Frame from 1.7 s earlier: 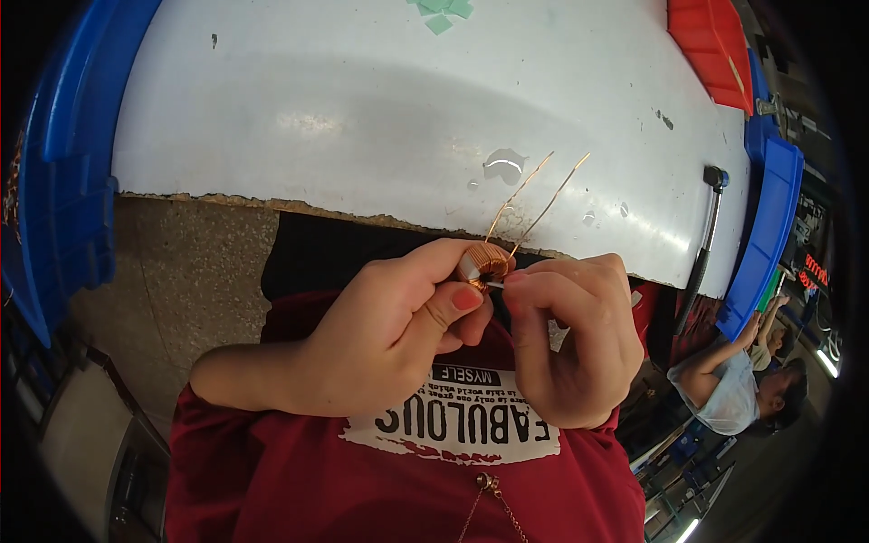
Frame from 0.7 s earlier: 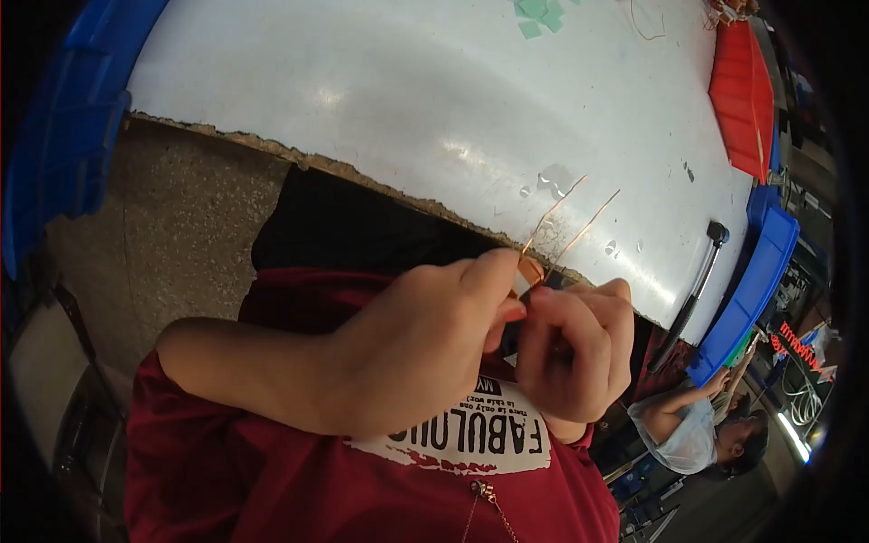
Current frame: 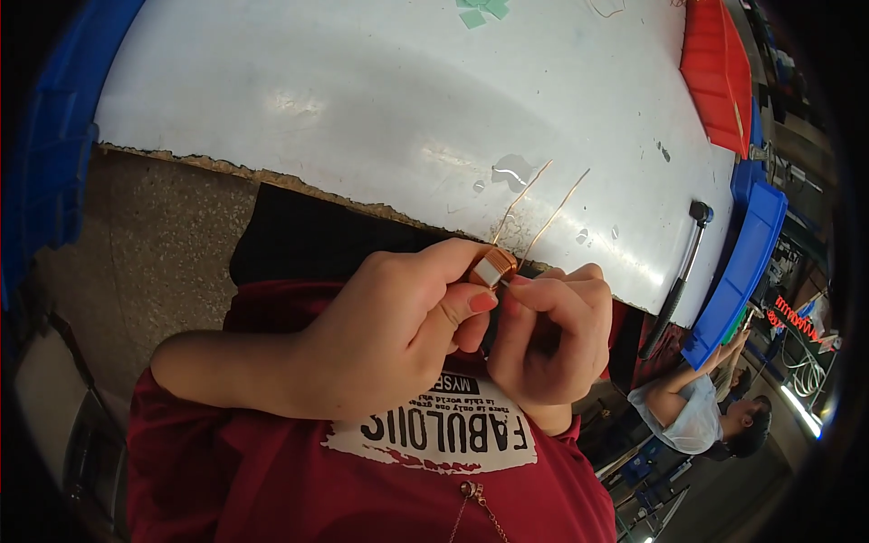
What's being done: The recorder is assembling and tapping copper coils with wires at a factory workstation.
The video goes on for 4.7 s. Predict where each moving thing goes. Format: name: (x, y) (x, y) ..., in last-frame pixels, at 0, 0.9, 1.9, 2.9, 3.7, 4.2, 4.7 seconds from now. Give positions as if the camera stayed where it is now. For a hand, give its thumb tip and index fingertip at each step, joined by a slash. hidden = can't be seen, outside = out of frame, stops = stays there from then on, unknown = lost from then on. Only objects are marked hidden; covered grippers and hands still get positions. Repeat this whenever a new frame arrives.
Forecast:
copper wire coil: (494, 267) (490, 266) (476, 267) (357, 181) (375, 179) stops
small mallet with black grip: (683, 271) (683, 271) (683, 271) (587, 275) (634, 332) (664, 315) (656, 296)
small pale green spacer: (504, 281) hidden (489, 279) (372, 187) (391, 187) stops
left hand: (469, 299)/(503, 286) (463, 308)/(492, 291) (462, 305)/(492, 297) (365, 207)/(366, 240) (380, 214)/(388, 240) unknown
right hand: (516, 287)/(517, 288) (504, 290)/(505, 286) (662, 301)/(692, 274) (571, 319)/(576, 305) (620, 352)/(602, 323) (631, 337)/(601, 312) (586, 314)/(592, 294)

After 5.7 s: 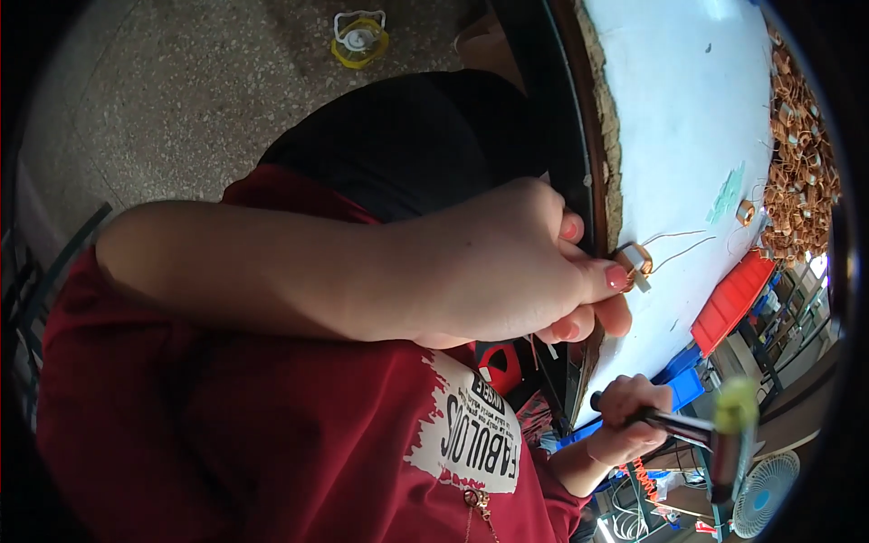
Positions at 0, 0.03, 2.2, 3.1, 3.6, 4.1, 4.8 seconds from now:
copper wire coil: (633, 263) (635, 260) (598, 187) (602, 250) (626, 234) (656, 211) (654, 210)
small mallet with black grip: (672, 425) (679, 423) (693, 369) stops
small pale green spacer: (641, 281) (645, 278) hidden hidden hidden (655, 249) hidden
left hand: (601, 279)/(586, 298) (601, 278)/(585, 296) (584, 255)/(574, 239) (579, 252)/(576, 255) (625, 230)/(646, 220) (616, 219)/(689, 200) (611, 209)/(662, 234)

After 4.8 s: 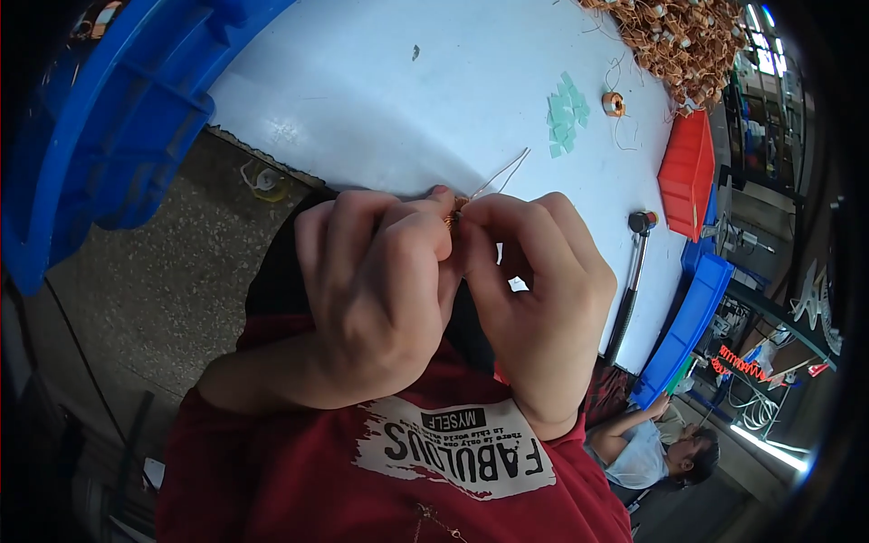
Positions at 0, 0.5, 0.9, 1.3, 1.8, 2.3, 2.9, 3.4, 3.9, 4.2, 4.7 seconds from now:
copper wire coil: (455, 217) (452, 221) (454, 218) (456, 215) (467, 207) (472, 213) (474, 216) (484, 217) (493, 217) (499, 218) hidden
small mallet with black grip: (633, 284) (633, 284) (633, 284) (633, 284) (659, 302) (557, 310) (605, 322) (562, 305) (554, 306) (671, 309) (648, 301)
left hand: (439, 233)/(444, 242) (442, 237)/(440, 258) (448, 243)/(444, 265) (445, 224)/(458, 225) (451, 215)/(463, 218) (458, 220)/(456, 131) (457, 218)/(451, 128) (453, 216)/(453, 132) (446, 211)/(459, 147) (482, 217)/(509, 158) unknown
right hand: (481, 238)/(478, 222) (479, 241)/(474, 226) (469, 233)/(464, 215) (636, 285)/(660, 271) (622, 334)/(627, 318) (552, 365)/(540, 356) (571, 358)/(560, 351) (553, 348)/(561, 335) (554, 343)/(557, 333) (640, 327)/(616, 322) (602, 316)/(590, 309)

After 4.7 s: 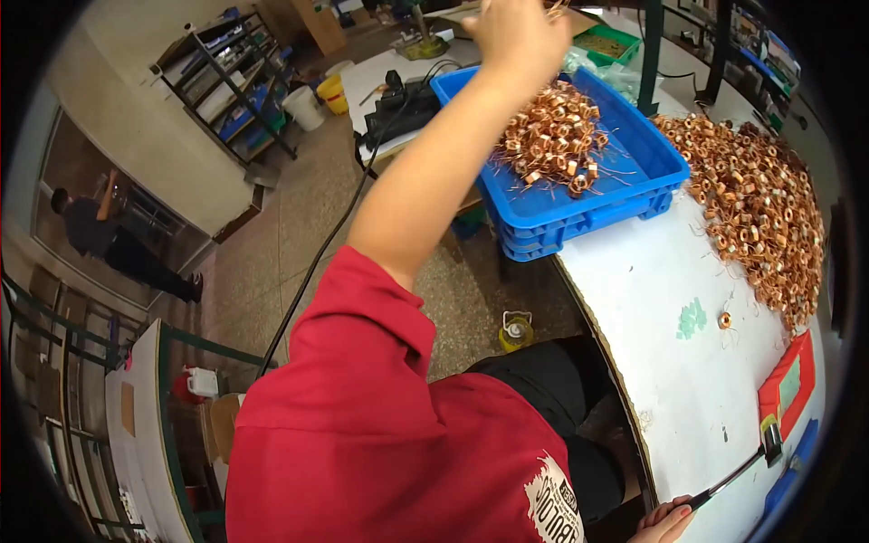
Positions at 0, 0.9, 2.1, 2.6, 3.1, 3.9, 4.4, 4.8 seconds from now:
copper wire coil: (725, 320) (725, 320) (728, 335) (673, 402) (653, 436) (640, 454) (643, 459) (655, 431)
small mallet with black grip: (720, 485) (708, 521) (721, 502) stops
left hand: (562, 40)/(545, 23) (657, 374)/(677, 362) (662, 408)/(681, 398) (673, 399)/(687, 396) (659, 426)/(664, 431) (656, 432)/(658, 439) (642, 457)/(659, 455) (655, 433)/(668, 431)
right hand: (678, 509)/(671, 500) outside (721, 350)/(737, 341) (693, 415)/(717, 400) (687, 431)/(681, 430) (663, 461)/(665, 463) (668, 457)/(670, 445) (629, 496)/(646, 489)

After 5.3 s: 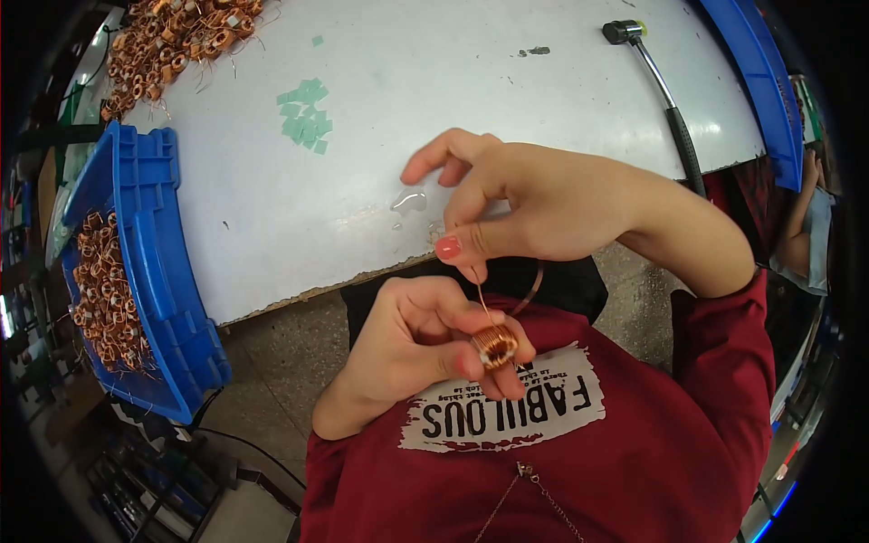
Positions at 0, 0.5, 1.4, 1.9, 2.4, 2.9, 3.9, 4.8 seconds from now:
copper wire coil: (494, 346) (408, 263) (414, 256) (439, 300) (472, 310) (386, 281) (464, 284) (476, 304)
left hand: (469, 365)/(489, 316) (364, 285)/(393, 218) (393, 278)/(401, 224) (460, 327)/(418, 284) (473, 317)/(436, 302) (387, 295)/(348, 287) (482, 294)/(429, 253) (498, 320)/(500, 293)
right hand: (460, 248)/(477, 255) (433, 345)/(434, 305) (460, 334)/(448, 375) (512, 317)/(522, 297) (463, 184)/(479, 189) (480, 326)/(467, 306) (480, 276)/(477, 276) (509, 253)/(519, 274)

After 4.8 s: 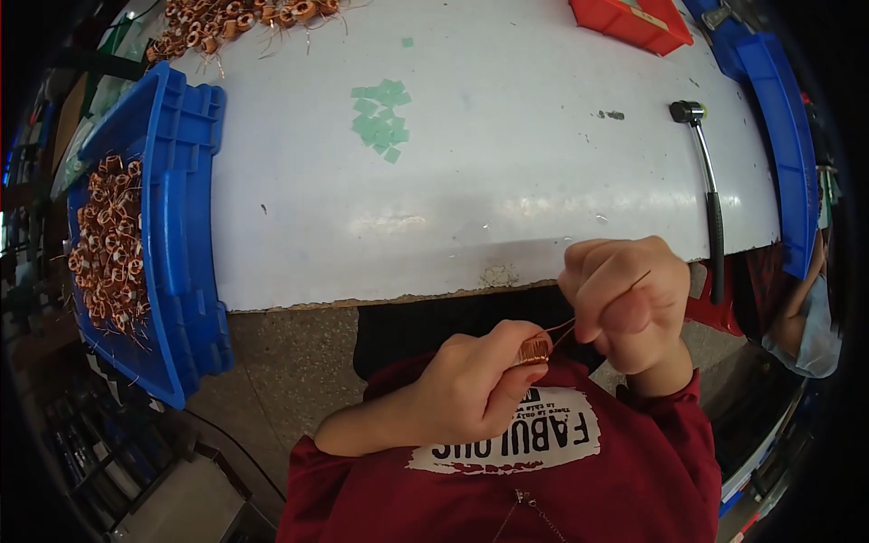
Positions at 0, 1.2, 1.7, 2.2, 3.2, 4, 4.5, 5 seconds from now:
copper wire coil: (532, 349) (409, 297) (446, 282) (503, 290) (357, 263) (360, 266) (362, 263) (378, 255)
small pale green spacer: hidden hidden hidden (548, 286) (536, 295) (377, 263) (373, 269) hidden
left hand: (538, 364)/(546, 340) (408, 298)/(446, 296) (443, 292)/(480, 271) (499, 302)/(534, 284) (369, 278)/(350, 238) (387, 284)/(303, 243) (389, 281)/(319, 250) (378, 266)/(374, 265)
right hand: (594, 315)/(589, 333) (417, 89)/(419, 83) (521, 155)/(513, 144) (550, 304)/(556, 290) (546, 308)/(533, 301) (401, 274)/(376, 264) (398, 276)/(365, 267) (642, 168)/(661, 131)

